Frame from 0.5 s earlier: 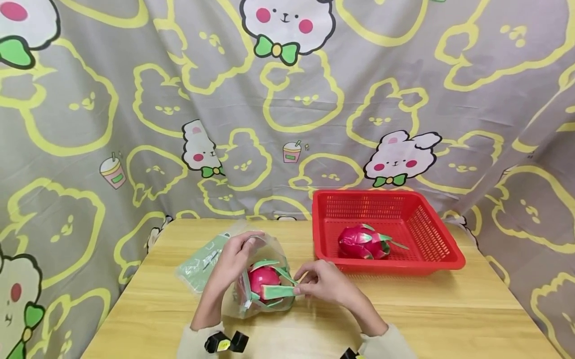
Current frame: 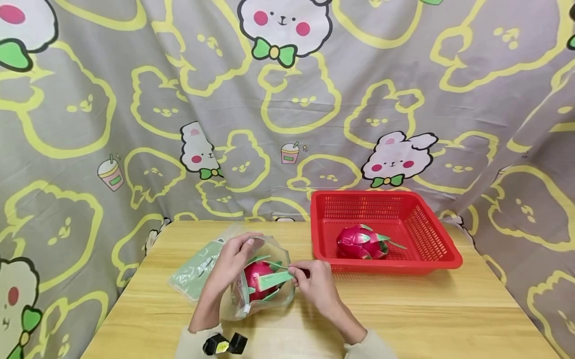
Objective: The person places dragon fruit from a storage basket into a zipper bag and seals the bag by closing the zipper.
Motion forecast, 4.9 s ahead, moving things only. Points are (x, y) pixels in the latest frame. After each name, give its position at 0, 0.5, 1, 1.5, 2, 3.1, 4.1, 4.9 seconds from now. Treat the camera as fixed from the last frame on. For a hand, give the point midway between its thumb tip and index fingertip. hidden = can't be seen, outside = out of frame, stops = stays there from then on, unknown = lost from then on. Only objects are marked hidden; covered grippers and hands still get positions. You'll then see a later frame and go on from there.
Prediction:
clear zipper bag with green print: (229, 274) (230, 274) (229, 272) (229, 273) (230, 273) (247, 267) (258, 266) (263, 255)
pink dragon fruit: (262, 281) (259, 280) (257, 280) (257, 278) (256, 278) (259, 273) (261, 270) (267, 263)
left hand: (258, 240) (260, 240) (260, 241) (257, 239) (258, 239) (253, 233) (252, 228) (243, 214)
right hand: (289, 271) (282, 269) (278, 270) (291, 271) (284, 286) (293, 273) (294, 257) (293, 235)

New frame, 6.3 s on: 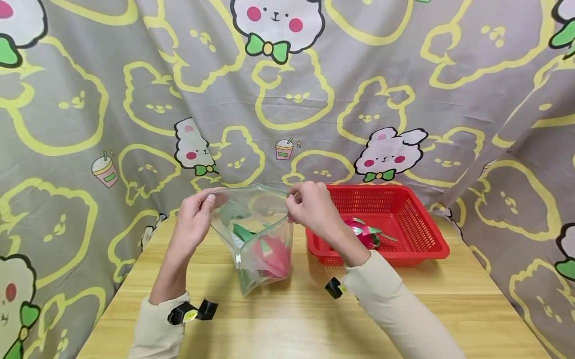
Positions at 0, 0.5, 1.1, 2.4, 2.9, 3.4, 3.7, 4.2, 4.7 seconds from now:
clear zipper bag with green print: (255, 236) (254, 229) (252, 224) (259, 226) (257, 225) (254, 227) (253, 227) (251, 233) (254, 228)
left hand: (218, 193) (213, 186) (210, 178) (216, 198) (213, 187) (217, 181) (218, 182) stops
right hand: (290, 202) (285, 184) (279, 174) (282, 177) (287, 176) (287, 178) (285, 181) (284, 187) (281, 182)

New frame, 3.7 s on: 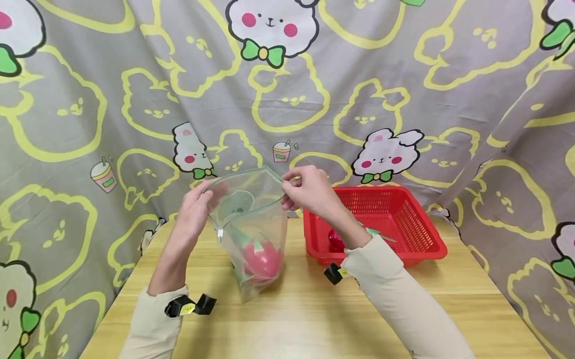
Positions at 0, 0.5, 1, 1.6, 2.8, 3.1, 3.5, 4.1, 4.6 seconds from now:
right hand: (281, 183) (280, 190) (277, 185) (298, 186) (344, 208) (349, 219) (351, 228) (351, 240) (350, 242)

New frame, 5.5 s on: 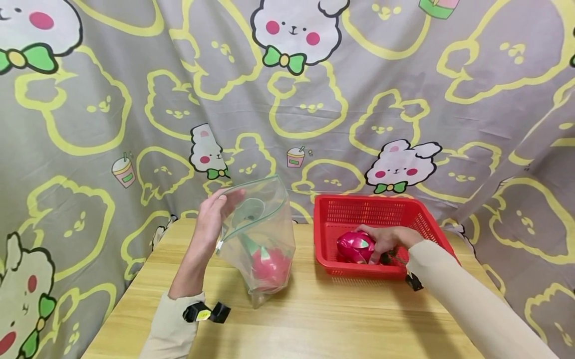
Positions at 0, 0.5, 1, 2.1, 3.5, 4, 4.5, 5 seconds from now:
clear zipper bag with green print: (258, 237) (257, 239) (258, 238) (256, 236) (252, 238) (244, 244) stops
pink dragon fruit: (358, 247) (358, 246) (357, 242) (360, 237) (369, 215) (368, 209) stops
left hand: (231, 193) (229, 194) (226, 194) (218, 187) (214, 183) (223, 197) (232, 207) (228, 207)
right hand: (363, 252) (363, 250) (365, 242) (375, 241) (386, 223) stops

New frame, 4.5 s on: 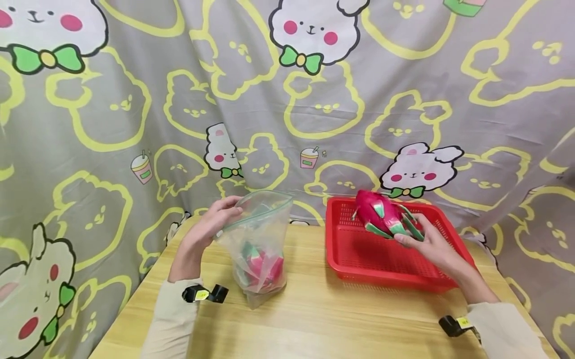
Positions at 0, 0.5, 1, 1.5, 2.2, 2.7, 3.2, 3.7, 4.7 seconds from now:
clear zipper bag with green print: (256, 244) (255, 246) (255, 246) (255, 243) (256, 240) (259, 237) (253, 242) (245, 245) (243, 246)
pink dragon fruit: (381, 215) (380, 215) (388, 214) (390, 214) (394, 209) (393, 207) (379, 205) (358, 198) (306, 174)
left hand: (245, 207) (241, 206) (237, 202) (232, 194) (230, 190) (230, 183) (229, 187) (219, 194) (218, 197)
right hand: (403, 228) (404, 226) (411, 229) (414, 233) (419, 230) (418, 228) (405, 228) (389, 215) (337, 182)

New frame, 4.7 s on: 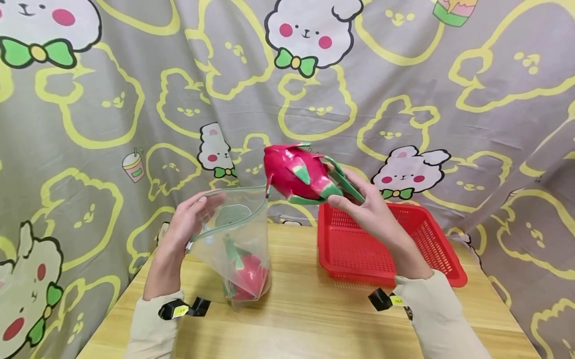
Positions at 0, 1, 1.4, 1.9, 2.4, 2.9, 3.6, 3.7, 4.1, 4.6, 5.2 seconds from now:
pink dragon fruit: (300, 175) (270, 174) (248, 180) (241, 197) (245, 198) (239, 209) (234, 229) (233, 231) (237, 243) (237, 247) (243, 239)
right hand: (331, 183) (300, 170) (274, 169) (258, 179) (253, 179) (239, 200) (241, 233) (240, 235) (241, 243) (240, 240) (245, 238)

